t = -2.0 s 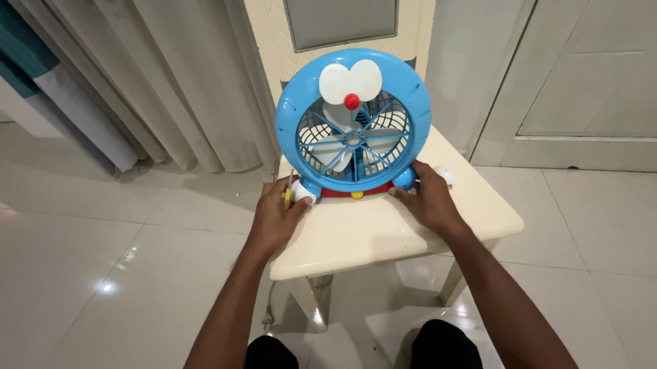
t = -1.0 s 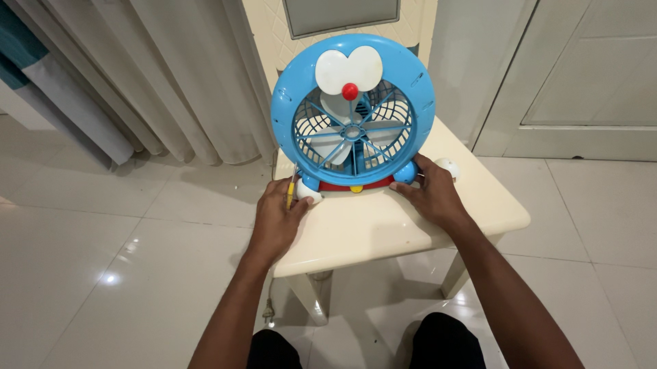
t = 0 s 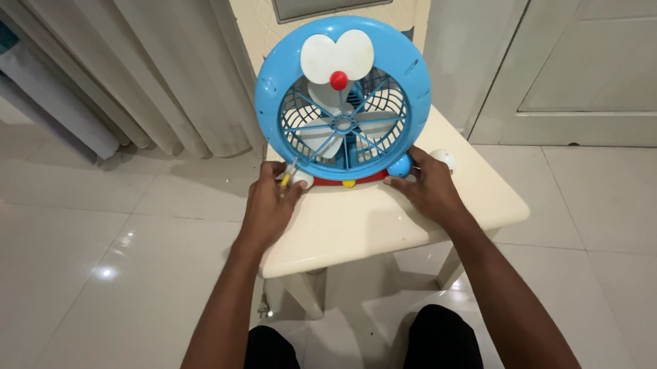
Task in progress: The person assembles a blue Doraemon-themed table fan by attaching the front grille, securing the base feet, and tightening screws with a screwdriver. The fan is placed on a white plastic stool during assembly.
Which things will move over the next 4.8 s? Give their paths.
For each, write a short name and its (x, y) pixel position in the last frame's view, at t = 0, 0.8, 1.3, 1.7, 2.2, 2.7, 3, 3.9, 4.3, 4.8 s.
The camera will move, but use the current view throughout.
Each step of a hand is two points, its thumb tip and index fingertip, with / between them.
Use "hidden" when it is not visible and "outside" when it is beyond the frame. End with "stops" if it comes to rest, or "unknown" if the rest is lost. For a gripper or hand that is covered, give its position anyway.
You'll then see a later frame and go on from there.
blue Doraemon table fan: (343, 103) (346, 103) (345, 103) (342, 103) (346, 100) (346, 100) (347, 100) (344, 102) (345, 102) (362, 105)
yellow-handled screwdriver: (285, 179) (290, 181) (289, 186) (287, 187) (288, 186) (287, 188) (288, 187) (288, 191) (331, 204) (370, 212)
white round foot cap: (443, 160) (443, 160) (442, 154) (425, 151) (416, 160) (406, 158) (404, 155) (401, 148) hidden hidden
white round foot cap: (302, 178) (304, 181) (307, 185) (306, 186) (305, 185) (305, 186) (306, 186) (309, 190) (346, 192) (403, 191)
left hand: (304, 180)/(284, 167) (307, 190)/(294, 163) (311, 196)/(292, 163) (310, 197)/(292, 165) (309, 196)/(292, 164) (311, 196)/(292, 166) (311, 199)/(294, 167) (302, 201)/(293, 169) (342, 208)/(326, 187) (366, 219)/(371, 190)
right hand: (386, 181)/(398, 146) (392, 175)/(409, 136) (448, 167)/(442, 142) (417, 166)/(426, 138) (407, 178)/(420, 145) (394, 174)/(414, 146) (392, 167)/(412, 141) (392, 160)/(410, 134) (375, 201)/(382, 181) (374, 212)/(402, 179)

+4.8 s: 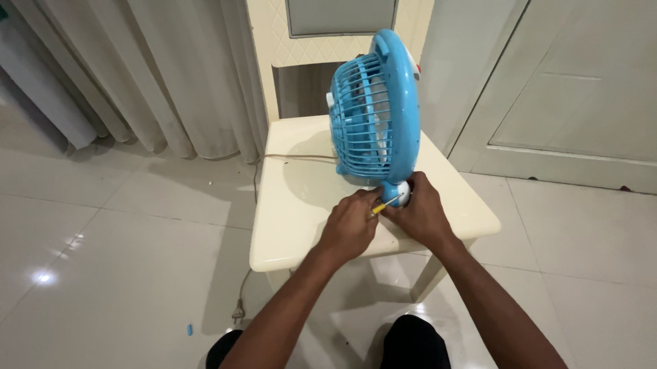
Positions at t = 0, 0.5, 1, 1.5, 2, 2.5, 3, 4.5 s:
yellow-handled screwdriver: (379, 208) (365, 204) (370, 198) (381, 193) stops
white round foot cap: (404, 193) (415, 180) stops
left hand: (375, 214)/(380, 188) (352, 216)/(357, 203) (358, 208)/(361, 198) (368, 197)/(370, 197) (371, 195)/(373, 191) (371, 194)/(370, 192) (366, 192)/(363, 187) (373, 201)/(366, 192)
right hand: (378, 209)/(402, 183) (396, 196)/(406, 173) stops

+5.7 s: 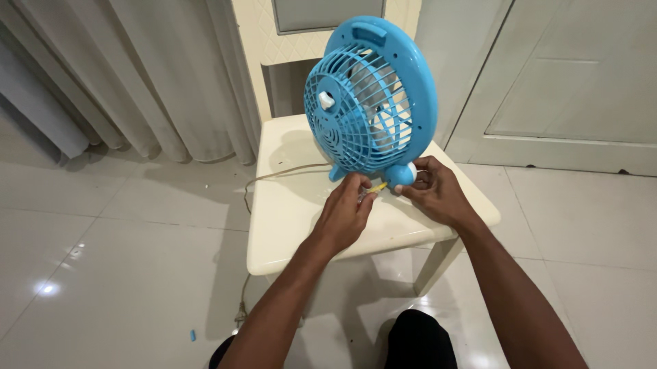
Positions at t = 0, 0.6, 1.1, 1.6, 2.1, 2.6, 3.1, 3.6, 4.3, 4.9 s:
blue Doraemon table fan: (371, 99) (368, 103) (372, 100) (371, 100) (370, 100) (368, 105) (373, 99) (371, 94) (365, 90) (344, 96)
yellow-handled screwdriver: (378, 189) (379, 190) (381, 187) (380, 187) (379, 188) (377, 190) (286, 154) (281, 89) (277, 127) (286, 169)
left hand: (374, 195)/(367, 186) (368, 189)/(367, 187) (376, 200)/(374, 190) (375, 194)/(369, 184) (376, 199)/(375, 188) (375, 201)/(370, 193) (291, 162)/(288, 167) (300, 91)/(304, 100) (285, 135)/(298, 128) (290, 186)/(285, 184)
right hand: (397, 188)/(406, 166) (397, 189)/(407, 166) (397, 189)/(406, 166) (398, 188)/(407, 165) (398, 187)/(407, 165) (397, 188)/(407, 164) (396, 169)/(447, 116) (363, 162)/(447, 110) (434, 97)/(451, 76) (346, 33)/outside

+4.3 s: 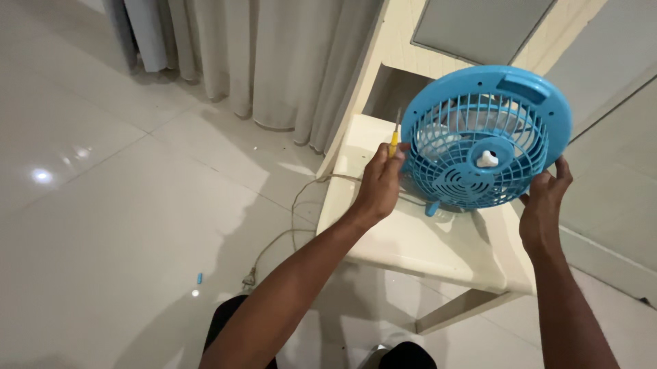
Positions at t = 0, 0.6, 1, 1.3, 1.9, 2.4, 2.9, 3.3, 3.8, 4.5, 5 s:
blue Doraemon table fan: (485, 140) (469, 139) (471, 140) (475, 140) (469, 138) (471, 139) (470, 141) (471, 141) (471, 141) (471, 141) (476, 139)
yellow-handled screwdriver: (394, 140) (380, 179) (390, 176) (398, 174) (395, 174) (394, 176) (394, 177) (393, 177) (393, 176) (394, 175) (377, 181)
left hand: (401, 151)/(409, 148) (378, 196)/(372, 191) (385, 193)/(380, 189) (390, 192)/(387, 188) (399, 195)/(391, 193) (401, 199)/(390, 194) (397, 199)/(390, 191) (390, 199)/(389, 192) (389, 203)/(389, 188) (385, 199)/(387, 186) (362, 213)/(362, 191)
right hand: (546, 172)/(562, 159) (504, 87)/(535, 60) (507, 90)/(523, 75) (508, 86)/(523, 79) (504, 86)/(523, 77) (506, 89)/(526, 77) (505, 90)/(525, 79) (505, 90)/(524, 79) (503, 90)/(521, 79) (503, 91)/(521, 81) (524, 88)/(528, 74)

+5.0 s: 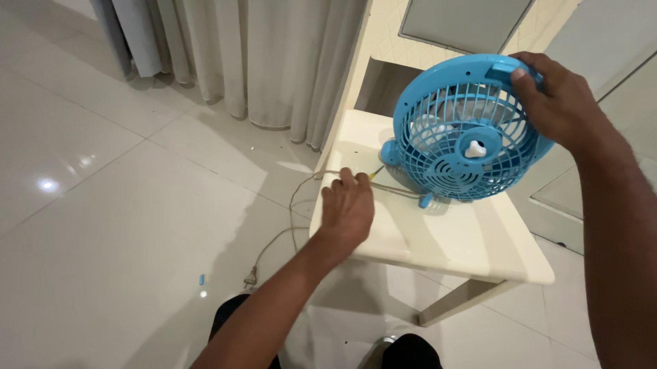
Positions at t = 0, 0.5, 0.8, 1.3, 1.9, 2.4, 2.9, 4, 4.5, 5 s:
blue Doraemon table fan: (470, 129) (481, 142) (480, 149) (459, 151) (461, 145) (444, 137) (447, 142) (462, 139) stops
yellow-handled screwdriver: (372, 176) (436, 158) (453, 153) (414, 123) (409, 136) (379, 106) (337, 122) (369, 162) (437, 161) (283, 97)
white round foot cap: hidden hidden hidden hidden (547, 198) (547, 198) (502, 202) (472, 201) stops
beige power cord with plug: (291, 206) (291, 206) (291, 206) (291, 206) (291, 206) (291, 206) (339, 139) (363, 179) (431, 193) (378, 162)
left hand: (358, 209)/(357, 187) (448, 177)/(424, 165) (497, 190)/(442, 146) (445, 154)/(425, 139) (447, 169)/(418, 133) (405, 126)/(389, 125) (338, 143)/(337, 135) (364, 182)/(364, 171) (423, 189)/(419, 171) (296, 129)/(281, 132)
right hand: (516, 74)/(520, 59) (510, 80)/(526, 66) (511, 81)/(526, 52) (505, 84)/(528, 68) (491, 107)/(526, 73) (516, 172)/(535, 152) (469, 212)/(479, 190) (474, 209)/(510, 190) (457, 210)/(454, 205) (487, 216)/(491, 217)

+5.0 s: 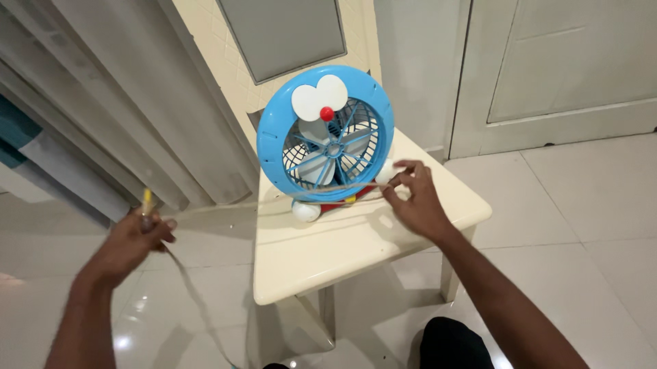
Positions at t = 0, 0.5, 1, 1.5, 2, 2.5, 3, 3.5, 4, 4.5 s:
yellow-handled screwdriver: (147, 203) (203, 8) (251, 65) (228, 165) (240, 186) (219, 211) (235, 216) (271, 216) (274, 213) (272, 225)
beige power cord with plug: (267, 200) (341, 70) (369, 208) (355, 211) (264, 230) (256, 250) (328, 248) (336, 230) (343, 240) (339, 243)
left hand: (174, 220)/(166, 228) (252, 40)/(228, 47) (272, 96)/(256, 99) (252, 181)/(256, 184) (257, 192)/(266, 210) (248, 224)/(238, 226) (260, 233)/(252, 233) (282, 231)/(275, 233) (277, 230)/(266, 216) (278, 230)/(262, 220)
right hand: (386, 190)/(391, 188) (400, 173)/(411, 154) (396, 156)/(402, 136) (278, 251)/(275, 231) (261, 231)/(258, 235) (259, 274)/(250, 269) (423, 253)/(420, 249) (419, 155)/(414, 148) (401, 165)/(387, 162) (442, 163)/(445, 142)

